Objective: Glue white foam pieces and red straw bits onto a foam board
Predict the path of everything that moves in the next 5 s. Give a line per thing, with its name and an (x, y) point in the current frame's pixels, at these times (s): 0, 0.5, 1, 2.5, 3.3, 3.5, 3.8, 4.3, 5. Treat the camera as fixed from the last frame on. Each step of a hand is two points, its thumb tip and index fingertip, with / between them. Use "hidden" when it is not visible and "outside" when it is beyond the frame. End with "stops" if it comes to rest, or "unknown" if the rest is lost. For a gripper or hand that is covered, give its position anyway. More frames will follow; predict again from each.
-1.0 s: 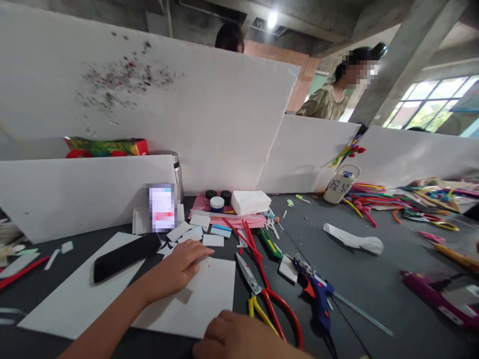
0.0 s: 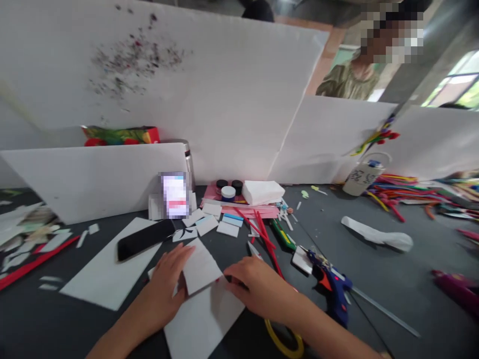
red straw: (253, 226) (253, 226) (253, 226) (253, 226) (267, 227) (252, 232) (249, 226) (248, 235) (248, 235)
red straw: (263, 234) (263, 234) (263, 234) (263, 234) (263, 234) (263, 234) (263, 234) (260, 231) (248, 241)
left hand: (179, 279)/(192, 251) (191, 275)/(211, 245) (153, 237)/(158, 229) (190, 271)/(192, 262) (190, 273)/(194, 265) (194, 273)/(198, 263) (202, 280)/(208, 267) (196, 277)/(201, 266) (194, 277)/(201, 267)
right hand: (228, 285)/(232, 291) (234, 294)/(231, 298) (255, 292)/(250, 302) (302, 326)/(306, 346) (291, 251)/(286, 259) (277, 267)/(271, 274) (271, 255)/(267, 261) (259, 238)/(262, 230) (248, 242)/(250, 250)

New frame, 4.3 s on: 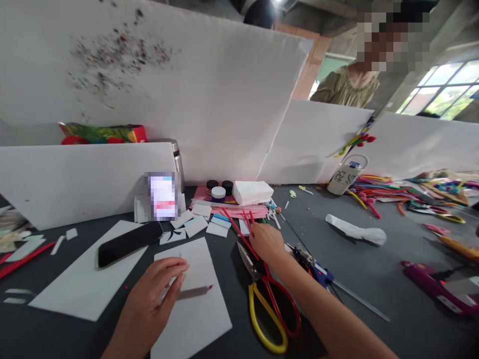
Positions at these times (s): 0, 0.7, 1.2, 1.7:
red straw: (249, 229) (237, 239) (188, 272) (179, 274)
left hand: (184, 278)/(189, 266) (182, 278)/(189, 268) (173, 281)/(180, 281) (174, 290)/(179, 292)
right hand: (249, 236)/(252, 229) (237, 241)/(239, 249) (195, 285)/(191, 291) (191, 286)/(186, 291)

